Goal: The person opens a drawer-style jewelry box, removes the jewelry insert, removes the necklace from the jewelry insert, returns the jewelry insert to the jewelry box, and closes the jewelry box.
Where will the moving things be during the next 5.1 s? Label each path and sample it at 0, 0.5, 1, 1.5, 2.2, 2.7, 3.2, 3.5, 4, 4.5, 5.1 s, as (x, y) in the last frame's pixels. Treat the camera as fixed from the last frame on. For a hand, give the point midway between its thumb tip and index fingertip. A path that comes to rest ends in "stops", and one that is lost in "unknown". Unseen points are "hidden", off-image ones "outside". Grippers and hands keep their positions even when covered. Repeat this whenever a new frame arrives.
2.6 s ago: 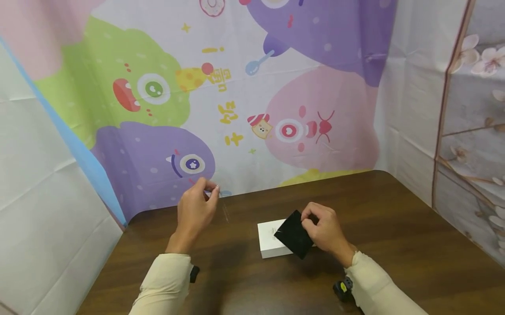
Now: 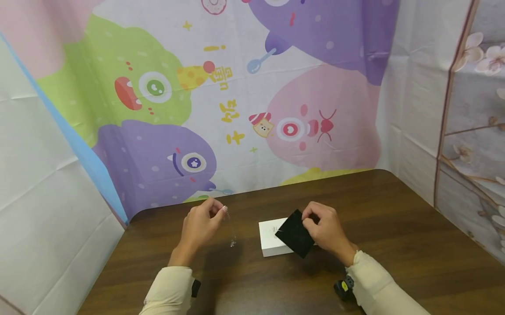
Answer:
left hand: (224, 207) (223, 211) (221, 213) (221, 214) (221, 217) (222, 219) (225, 220) (225, 221) (225, 224) (225, 225) (226, 228)

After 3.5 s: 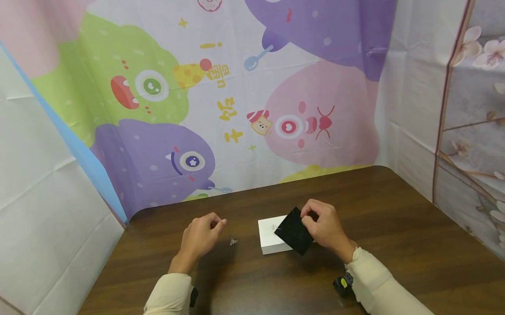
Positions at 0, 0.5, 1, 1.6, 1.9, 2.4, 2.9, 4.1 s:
left hand: (224, 220) (224, 223) (224, 224) (225, 227) (226, 228) (226, 227) (227, 227) (238, 225)

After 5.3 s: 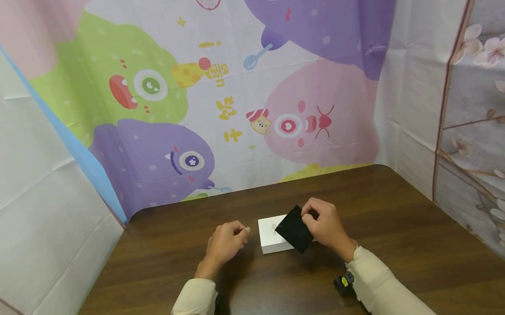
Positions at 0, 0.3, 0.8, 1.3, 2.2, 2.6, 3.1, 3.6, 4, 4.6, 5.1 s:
black jewelry insert: (294, 229) (295, 228) (298, 227) (296, 229) (298, 228) (299, 227) (298, 228) (300, 224) (300, 220) (310, 212) (313, 213)
left hand: (246, 227) (248, 228) (251, 224) (251, 224) (257, 228) stops
right hand: (300, 212) (300, 212) (303, 210) (301, 211) (304, 210) (305, 210) (305, 210) (306, 207) (306, 203) (316, 198) (318, 199)

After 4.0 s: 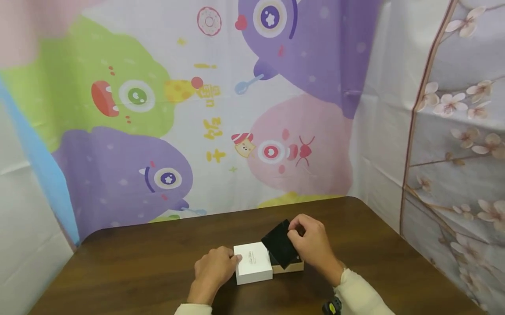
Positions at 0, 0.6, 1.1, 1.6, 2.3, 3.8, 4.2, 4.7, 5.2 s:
black jewelry insert: (281, 244) (291, 237) (293, 238) (293, 238) (292, 236) (283, 243) stops
right hand: (287, 226) (298, 222) (299, 223) (298, 223) (296, 223) (284, 228) (284, 226) (283, 228) (282, 230)

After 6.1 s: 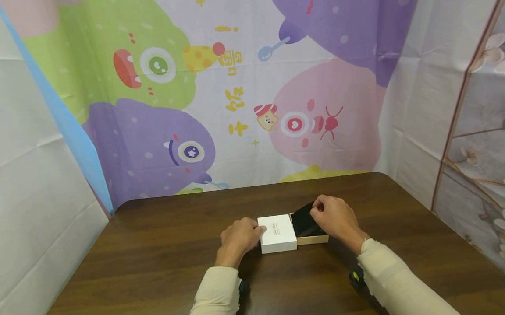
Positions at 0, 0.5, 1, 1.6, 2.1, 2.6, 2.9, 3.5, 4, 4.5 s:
right hand: (309, 207) (309, 209) (311, 210) (312, 212) (312, 213) (313, 215) (312, 217) (312, 218) (312, 221) (314, 222)

